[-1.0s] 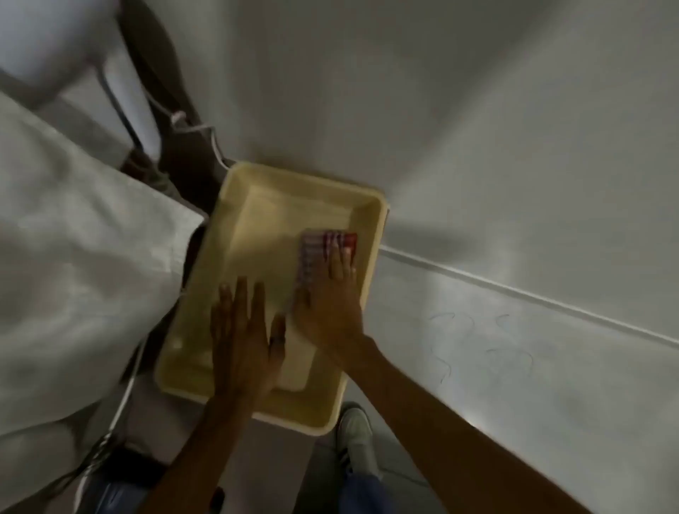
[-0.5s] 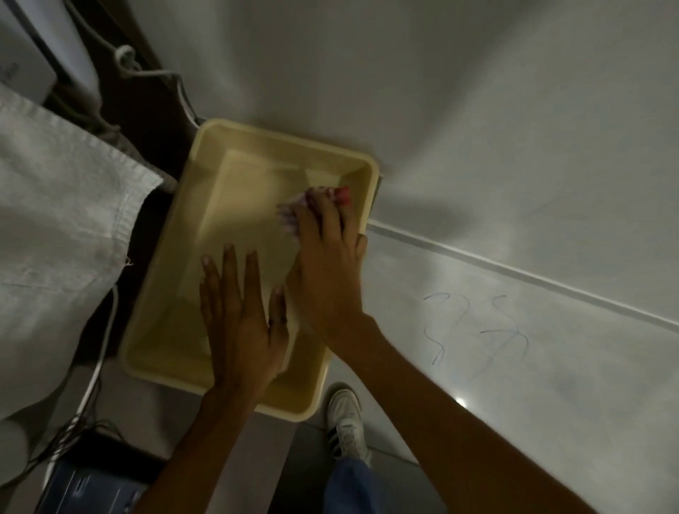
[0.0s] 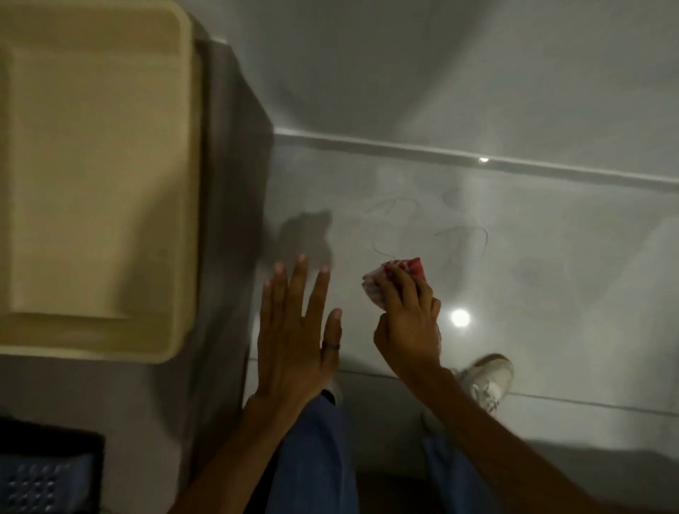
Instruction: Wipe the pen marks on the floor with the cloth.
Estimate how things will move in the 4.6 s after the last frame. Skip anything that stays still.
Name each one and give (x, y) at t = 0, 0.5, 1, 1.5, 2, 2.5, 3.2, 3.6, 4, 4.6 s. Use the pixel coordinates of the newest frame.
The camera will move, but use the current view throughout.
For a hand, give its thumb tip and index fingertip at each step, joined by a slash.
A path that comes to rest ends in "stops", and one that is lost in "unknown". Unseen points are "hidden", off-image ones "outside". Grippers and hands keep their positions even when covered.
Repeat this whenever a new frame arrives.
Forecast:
red and white checked cloth: (397, 284) (459, 286) (500, 245) (496, 226) (427, 309) (473, 197) (462, 194) (420, 240) (381, 332) (399, 206)
left hand: (334, 307)/(316, 262) (361, 270)/(353, 245) (354, 254)/(342, 232) stops
right hand: (387, 324)/(380, 278) (441, 301)/(451, 277) (473, 241)/(494, 224) (472, 222)/(497, 206) (409, 332)/(408, 302) (445, 201)/(467, 178) (435, 200)/(453, 177) (395, 258)/(405, 228) (378, 354)/(363, 334) (376, 219)/(384, 191)

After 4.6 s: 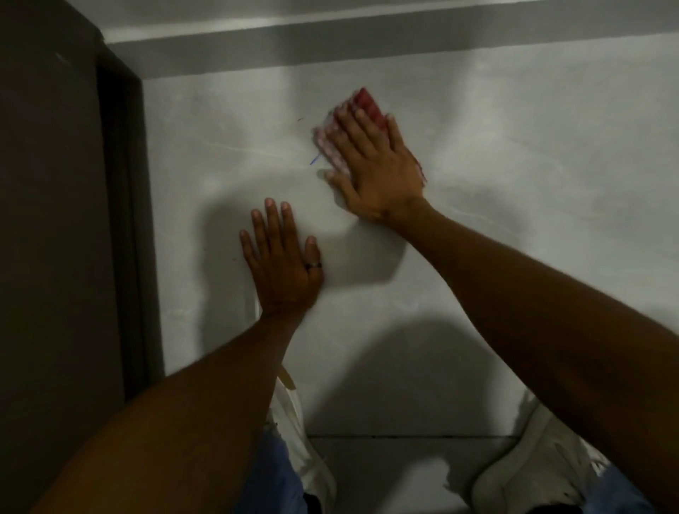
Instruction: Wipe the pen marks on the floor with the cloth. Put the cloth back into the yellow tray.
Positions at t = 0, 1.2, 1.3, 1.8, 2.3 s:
red and white checked cloth: (363, 140) (476, 181) (460, 219) hidden hidden
right hand: (326, 168)/(332, 119) (455, 195)/(469, 143) (441, 235)/(454, 187) unknown

